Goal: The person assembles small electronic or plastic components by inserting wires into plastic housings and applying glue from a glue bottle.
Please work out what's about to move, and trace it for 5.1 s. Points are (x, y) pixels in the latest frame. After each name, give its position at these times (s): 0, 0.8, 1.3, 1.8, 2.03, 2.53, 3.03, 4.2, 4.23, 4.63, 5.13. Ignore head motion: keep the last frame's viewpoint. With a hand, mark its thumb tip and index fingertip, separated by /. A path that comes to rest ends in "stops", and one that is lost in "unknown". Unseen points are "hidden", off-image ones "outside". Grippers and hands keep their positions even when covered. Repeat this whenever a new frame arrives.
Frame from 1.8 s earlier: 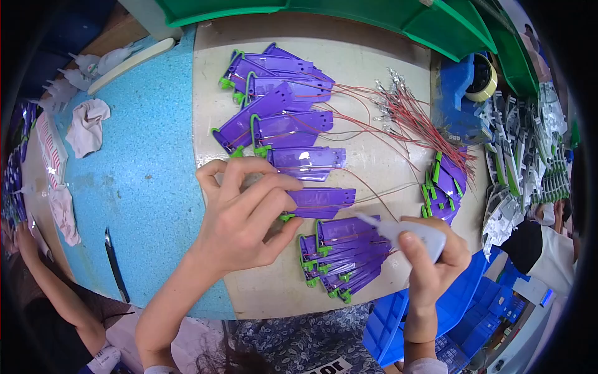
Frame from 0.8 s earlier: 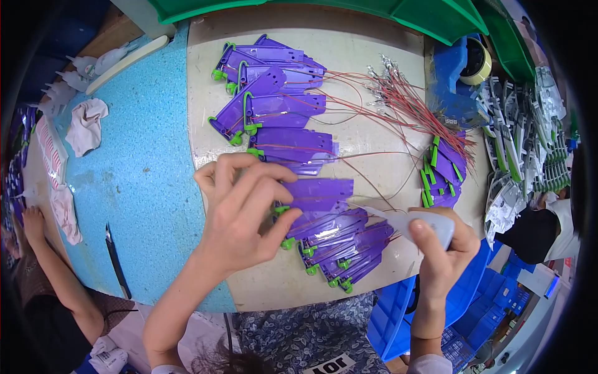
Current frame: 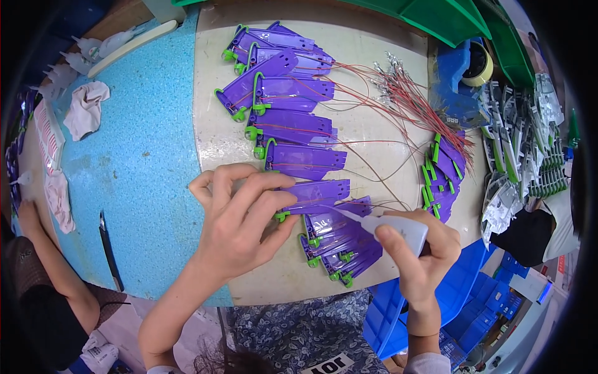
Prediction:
white glue bottle: (400, 232) (398, 239) (405, 235) (442, 253) (414, 255) (406, 254) (407, 251) (426, 278) (431, 281) (400, 281) (424, 295)
purple housing with green clip: hidden hidden hidden hidden hidden hidden hidden (359, 257) (359, 255) (333, 263) (335, 268)
purple housing with green clip: hidden hidden hidden hidden hidden hidden (334, 238) (333, 217) stops
purple housing with green clip: hidden hidden hidden (360, 229) (327, 223) (329, 224) (326, 201) stops
purple housing with green clip: hidden (329, 233) (322, 219) (323, 176) stops
purple housing with green clip: hidden (315, 201) (308, 183) (308, 183) (308, 183) (308, 183) hidden hidden hidden hidden hidden
purple housing with green clip: (313, 196) (322, 153) stops
left hand: (284, 217)/(284, 200) (293, 220)/(285, 209) (297, 237)/(291, 231) (324, 265)/(321, 249) (306, 239)/(300, 232) (303, 238)/(301, 231) (303, 248)/(299, 243) (321, 281)/(319, 275) (326, 291)/(325, 284) (317, 275)/(312, 270) (307, 279)/(306, 273)
right hand: (385, 233)/(393, 221) (383, 236)/(394, 225) (382, 236)/(393, 224) (428, 245)/(426, 237) (392, 252)/(401, 240) (386, 251)/(396, 244) (387, 252)/(397, 240) (402, 278)/(412, 269) (409, 280)/(418, 270) (380, 284)/(395, 273) (404, 294)/(413, 283)

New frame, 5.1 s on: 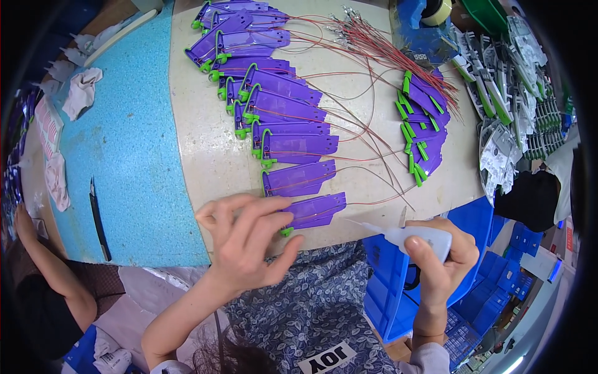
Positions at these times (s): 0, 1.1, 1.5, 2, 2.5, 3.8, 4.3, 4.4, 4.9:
white glue bottle: (423, 242) (355, 212) (377, 189) (379, 183) (358, 163) (378, 117) (343, 130) (354, 124) (328, 95)
left hand: (288, 232)/(283, 220) (217, 184)/(214, 180) (219, 185)/(216, 181) (219, 187)/(219, 183) (222, 188)/(222, 182) (242, 162)/(255, 131) (220, 166)/(226, 148) (220, 167)/(226, 147) (217, 161)/(224, 136)
right hand: (398, 241)/(407, 228) (325, 213)/(340, 195) (346, 186)/(356, 173) (343, 181)/(354, 163) (325, 163)/(339, 147) (342, 115)/(352, 105) (304, 139)/(324, 116) (309, 132)/(329, 111) (294, 103)/(309, 90)

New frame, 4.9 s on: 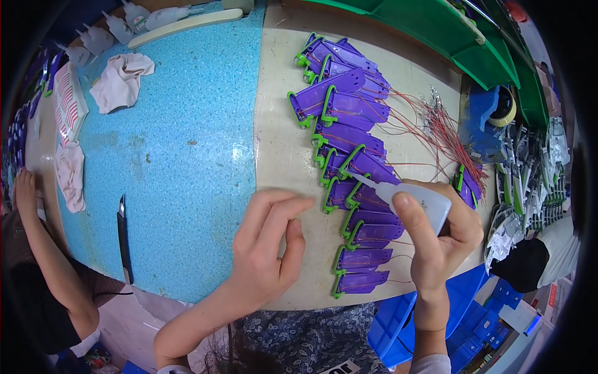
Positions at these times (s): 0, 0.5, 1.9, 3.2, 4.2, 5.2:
white glue bottle: (421, 205) (430, 207) (417, 171) (406, 144) (424, 113) (415, 129)
purple housing with green clip: (373, 170) (378, 184) stops
left hand: (288, 220)/(306, 201) (290, 217)/(320, 185) (266, 200)/(292, 183) (281, 116)/(287, 95) (280, 134)/(305, 112) (268, 128)/(287, 104)
right hand: (391, 201)/(404, 190) (407, 200)/(412, 192) (391, 167)/(397, 164) (373, 139)/(383, 133) (404, 103)/(406, 104) (390, 121)/(395, 120)

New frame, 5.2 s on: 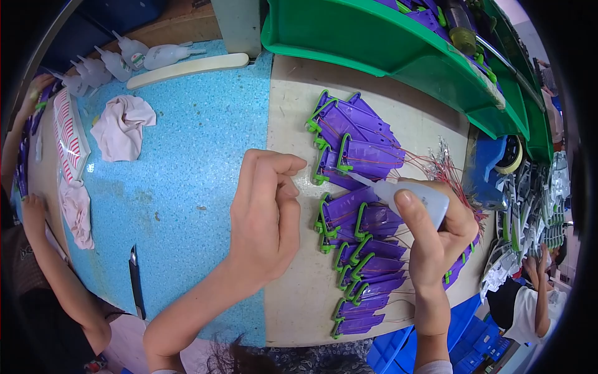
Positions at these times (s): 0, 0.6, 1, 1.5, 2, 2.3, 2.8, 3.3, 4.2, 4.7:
white glue bottle: (420, 201) (436, 177) (421, 146) (456, 175) (418, 160) (429, 145) (431, 137) (435, 134) (460, 134) (484, 148)
purple housing with green clip: (365, 107) (365, 107) (365, 107) (365, 107) (365, 107) (365, 107) (365, 107) (365, 107) (386, 130) (258, 133)
left hand: (275, 189)/(295, 167) (276, 188)/(299, 164) (277, 189)/(299, 162) (289, 175)/(320, 147) (274, 173)/(295, 130) (275, 172)/(298, 127) (274, 171)/(297, 127) (274, 174)/(296, 131) (333, 141)/(363, 104) (229, 158)/(214, 110)
right hand: (396, 194)/(400, 189) (411, 168)/(413, 164) (393, 139)/(399, 140) (448, 166)/(438, 166) (396, 160)/(400, 158) (406, 139)/(409, 143) (404, 132)/(407, 138) (418, 125)/(416, 135) (447, 135)/(459, 125) (474, 235)/(486, 222)

